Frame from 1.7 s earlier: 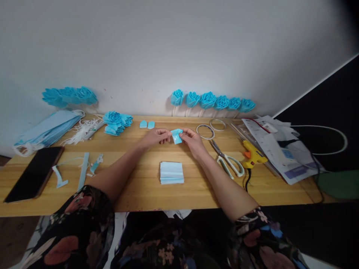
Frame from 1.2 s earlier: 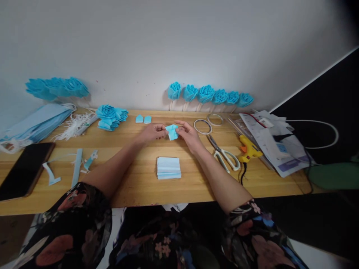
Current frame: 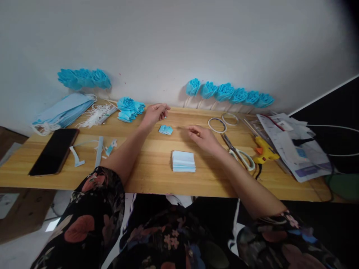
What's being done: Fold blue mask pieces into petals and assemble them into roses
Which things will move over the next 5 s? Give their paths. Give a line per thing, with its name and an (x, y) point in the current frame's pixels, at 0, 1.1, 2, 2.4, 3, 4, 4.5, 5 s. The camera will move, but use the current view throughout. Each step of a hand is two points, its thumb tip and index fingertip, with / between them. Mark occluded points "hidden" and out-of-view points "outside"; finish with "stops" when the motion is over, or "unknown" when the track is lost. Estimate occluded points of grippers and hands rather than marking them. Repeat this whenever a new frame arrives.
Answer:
pale rectangular mask piece: (183, 158) (185, 142) stops
thin white tape roll: (217, 125) (217, 125) (208, 112) (192, 114) (196, 131) (195, 125) (194, 122) (189, 118)
white-handled scissors: (237, 154) (237, 154) (237, 154) (237, 154) (237, 154) (238, 152) (235, 153) (231, 120)
left hand: (168, 102)/(169, 110) (192, 132)/(193, 131) (178, 120)/(181, 115) (189, 126)/(191, 125) (188, 125)/(194, 130) (188, 126)/(194, 128) (187, 125)/(194, 123) (182, 120)/(189, 118)
right hand: (189, 133)/(184, 130) (193, 140)/(191, 141) (218, 115)/(215, 119) (201, 120)/(200, 121) (207, 121)/(203, 123) (242, 154)/(236, 149) (234, 157)/(235, 150) (229, 124)/(220, 117)

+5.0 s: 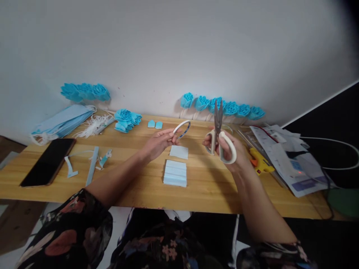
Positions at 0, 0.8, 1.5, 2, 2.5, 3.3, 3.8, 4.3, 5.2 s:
white-handled scissors: (218, 134) (201, 149) (198, 152) (197, 151) (198, 155) (196, 152) (196, 149) (193, 154) (196, 150)
left hand: (174, 133)/(181, 131) (172, 129)/(178, 131) (177, 136)/(181, 138) (179, 140)/(183, 140) (175, 133)/(176, 134) (173, 133)/(176, 137) (179, 141)/(179, 146) (176, 134)/(177, 134) (171, 127)/(172, 134)
right hand: (217, 138)/(210, 130) (206, 154)/(189, 153) (201, 156)/(184, 157) (202, 156)/(184, 156) (204, 161)/(185, 160) (200, 156)/(183, 154) (199, 153)/(180, 153) (195, 160)/(181, 157) (198, 155)/(184, 154)

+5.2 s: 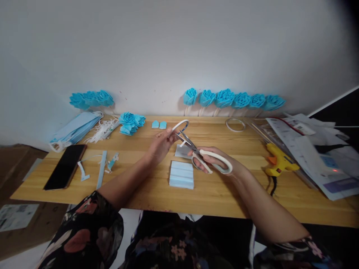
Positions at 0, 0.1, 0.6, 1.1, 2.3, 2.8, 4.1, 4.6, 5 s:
thin white tape roll: (180, 128) (180, 128) (184, 131) (187, 131) (187, 131) (180, 127) (188, 133) (185, 130) (181, 129)
left hand: (172, 127)/(174, 135) (173, 128)/(174, 137) (176, 133)/(178, 140) (180, 140)/(183, 141) (181, 137)/(184, 142) (171, 126)/(174, 139) (180, 139)/(185, 141) (179, 135)/(182, 136) (172, 127)/(174, 137)

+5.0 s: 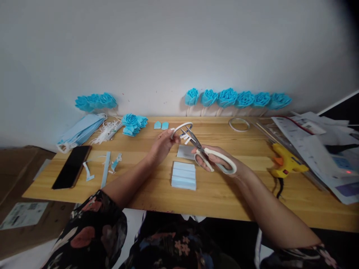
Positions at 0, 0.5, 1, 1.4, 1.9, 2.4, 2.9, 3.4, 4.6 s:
left hand: (173, 128)/(176, 138) (174, 127)/(176, 139) (178, 134)/(177, 142) (180, 137)/(180, 143) (180, 138)/(183, 141) (180, 137)/(182, 143) (181, 137)/(183, 142) (182, 138)/(183, 143) (184, 139)/(186, 143)

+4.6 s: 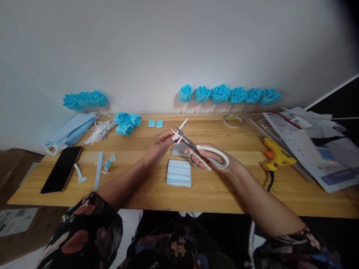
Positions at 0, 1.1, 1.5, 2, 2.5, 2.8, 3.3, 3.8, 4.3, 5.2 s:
thin white tape roll: (181, 128) (181, 127) (180, 127) (181, 127) (183, 129) (176, 126) (212, 131) (225, 134) stops
white-handled scissors: (195, 149) (195, 149) (194, 149) (194, 149) (188, 157) (195, 148) (300, 176) (283, 165) (249, 156) (226, 152)
left hand: (178, 136)/(180, 141) (176, 136)/(179, 138) (175, 136)/(179, 137) (175, 136)/(178, 141) (176, 135)/(180, 138) (174, 132)/(176, 137) (218, 138)/(217, 139) (217, 130)/(216, 129) (215, 141)/(212, 148) (191, 146)/(193, 149)
right hand: (199, 150)/(187, 154) (198, 151)/(185, 154) (197, 151)/(188, 156) (196, 152)/(188, 157) (189, 161)/(181, 160) (193, 154)/(184, 146) (301, 174)/(274, 165) (276, 165)/(263, 172) (248, 156)/(239, 163) (235, 152)/(229, 150)

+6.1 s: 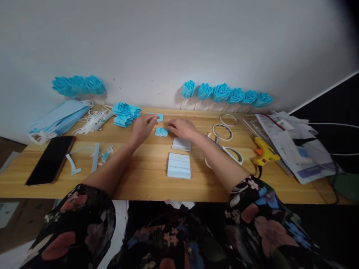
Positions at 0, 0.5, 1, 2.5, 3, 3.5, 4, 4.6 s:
joined blue petal cluster: (162, 132) (168, 128) (174, 131) (177, 132) (170, 132) (162, 132) (162, 130) (174, 133)
single folded blue petal: (160, 118) (160, 118) (160, 118) (160, 118) (160, 118) (159, 117) (175, 115) (176, 129)
left hand: (156, 118)/(159, 121) (166, 121)/(168, 118) (174, 134)/(174, 120) (174, 132)/(169, 136) (169, 130)/(164, 138) (158, 128)/(155, 133) (158, 128)/(159, 130) (171, 129)/(165, 134)
right hand: (167, 127)/(168, 130) (173, 128)/(176, 127) (178, 127)/(177, 122) (178, 132)/(176, 123) (178, 122)/(175, 118) (163, 119)/(162, 120) (179, 115)/(181, 116) (180, 129)/(176, 121)

